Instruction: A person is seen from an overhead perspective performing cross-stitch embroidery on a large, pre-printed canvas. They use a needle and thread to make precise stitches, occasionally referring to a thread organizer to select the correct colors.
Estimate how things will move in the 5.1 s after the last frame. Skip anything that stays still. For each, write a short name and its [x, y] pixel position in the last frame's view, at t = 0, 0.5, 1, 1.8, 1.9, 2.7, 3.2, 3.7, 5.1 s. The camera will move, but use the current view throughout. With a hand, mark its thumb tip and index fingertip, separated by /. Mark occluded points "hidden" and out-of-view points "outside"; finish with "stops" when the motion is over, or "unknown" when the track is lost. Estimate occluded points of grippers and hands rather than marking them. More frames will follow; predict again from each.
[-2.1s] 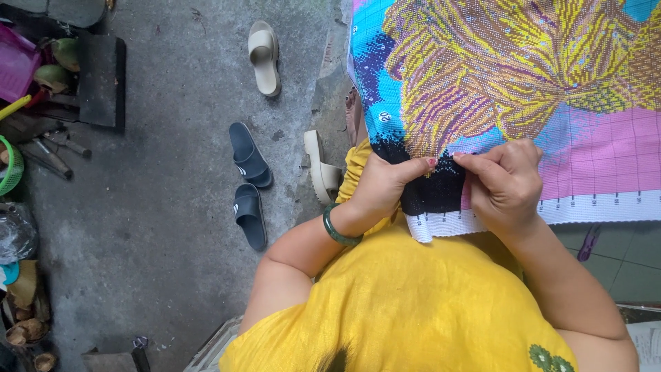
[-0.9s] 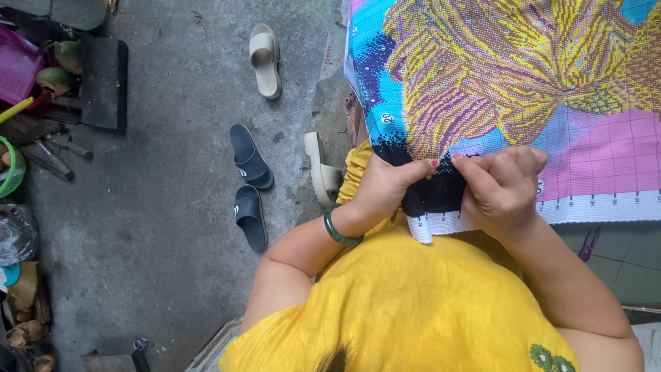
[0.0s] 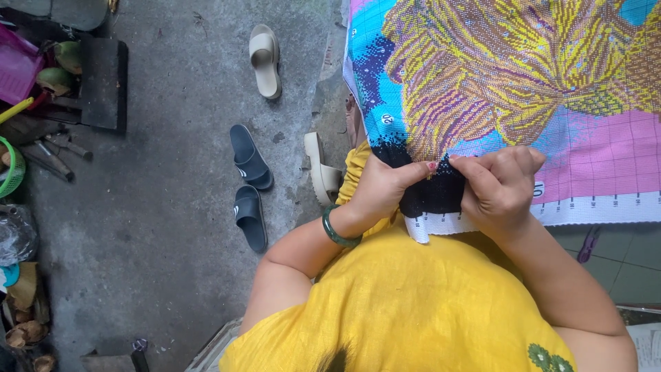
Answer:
printed cross-stitch canvas: [516, 101] [519, 100] [527, 101] [519, 89] [517, 90] [531, 97] [535, 94] [510, 102] [517, 99]
embroidery needle: hidden [453, 155] [449, 169] hidden hidden hidden [609, 76] [594, 91] [594, 91]
left hand: [434, 164]/[430, 138] [435, 169]/[431, 143] [438, 171]/[430, 134] [389, 153]/[370, 128] [368, 148]/[347, 128] [422, 142]/[410, 149] [427, 137]/[419, 146] [409, 150]/[444, 142] [419, 136]/[423, 135]
right hand: [471, 156]/[453, 159] [483, 159]/[463, 153] [454, 166]/[453, 152] [488, 143]/[500, 139] [517, 125]/[539, 111] [566, 70]/[622, 44] [610, 74]/[613, 73] outside [630, 233]/[639, 220]

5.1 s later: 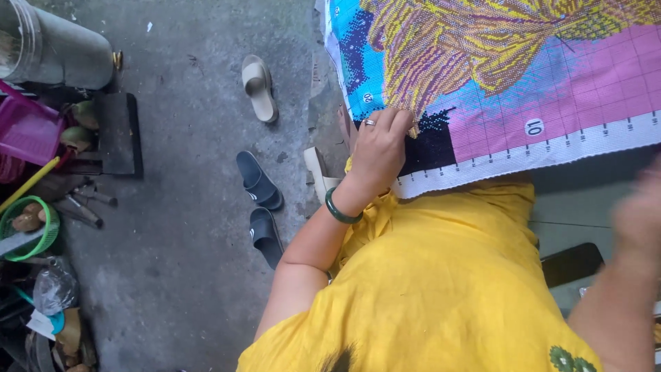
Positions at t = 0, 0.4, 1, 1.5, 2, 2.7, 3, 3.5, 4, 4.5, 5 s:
printed cross-stitch canvas: [496, 70] [492, 73] [491, 73] [496, 67] [496, 67] [504, 63] [505, 62] [575, 39] stops
purple thread snips: hidden [438, 131] [435, 131] [471, 131] [508, 167] [537, 195] [536, 196] [547, 191] [556, 193] stops
left hand: [406, 122]/[409, 121] [404, 120]/[414, 118] [404, 118]/[418, 115] [369, 119]/[381, 110] [294, 127]/[259, 107] [461, 169]/[479, 129] [455, 144]/[452, 89] [380, 114]/[384, 101] [408, 114]/[402, 92] [533, 50]/[530, 43] [475, 75]/[472, 82]
right hand: [643, 181]/[649, 165] [439, 137]/[447, 123] [437, 133]/[441, 124] [467, 137]/[472, 123] [556, 191]/[556, 196] [530, 191]/[539, 197] [529, 194]/[538, 196] [532, 199]/[559, 194] [595, 195]/[593, 195] [553, 198]/[551, 198] [619, 231]/[622, 229]

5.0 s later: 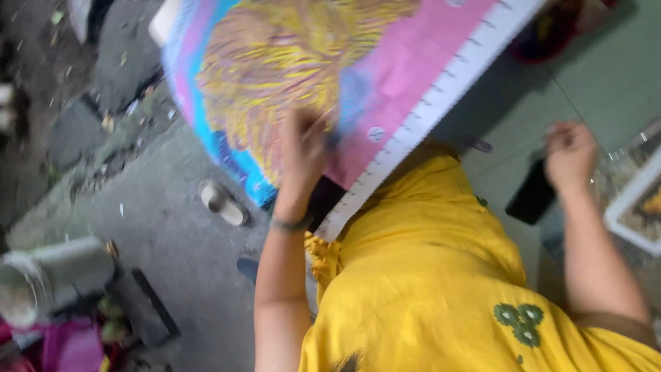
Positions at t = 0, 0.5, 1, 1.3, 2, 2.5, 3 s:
printed cross-stitch canvas: [330, 83] [330, 83] [330, 83] [330, 83] [330, 83] [334, 11] [217, 43]
left hand: [318, 120]/[319, 127] [304, 150]/[301, 140] [304, 155]/[296, 134] [301, 155]/[296, 152] [390, 177]/[346, 126] [330, 98]/[315, 119] outside
right hand: [554, 132]/[555, 129] [650, 157]/[645, 156] [568, 121]/[568, 118] [579, 133]/[580, 137] outside [639, 152]/[635, 158] [600, 123]/[592, 131]

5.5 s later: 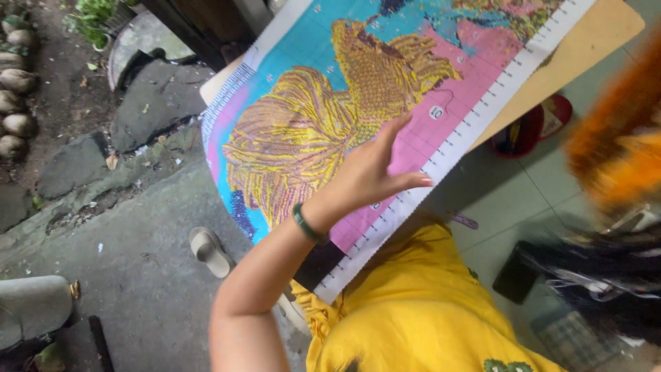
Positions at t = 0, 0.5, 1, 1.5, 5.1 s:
thread organizer card with floss: hidden hidden [320, 96] [289, 131] [294, 122]
left hand: [429, 184]/[408, 120] [331, 185]/[326, 178] [362, 76]/[307, 54] [328, 61]/[333, 90] [295, 87]/[311, 70]

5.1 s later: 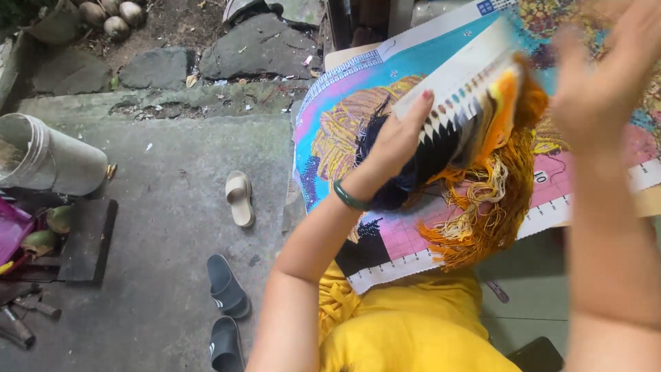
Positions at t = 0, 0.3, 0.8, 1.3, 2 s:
thread organizer card with floss: [465, 124] [453, 125] [451, 135] stops
left hand: [430, 94]/[441, 86] [413, 130]/[423, 124] [409, 131]/[412, 133] [408, 130]/[409, 131] [414, 135]/[421, 137]
right hand: [566, 24]/outside [462, 174]/[452, 171] [451, 169]/[447, 174] [449, 168]/[448, 180] [449, 172]/[446, 187]

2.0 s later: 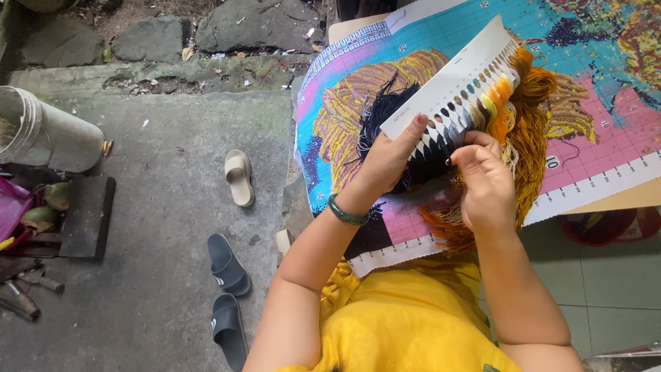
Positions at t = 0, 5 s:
thread organizer card with floss: [460, 112] outside
left hand: [424, 110]/[430, 113] [450, 170]/[455, 191]
right hand: [459, 150]/[454, 165] outside

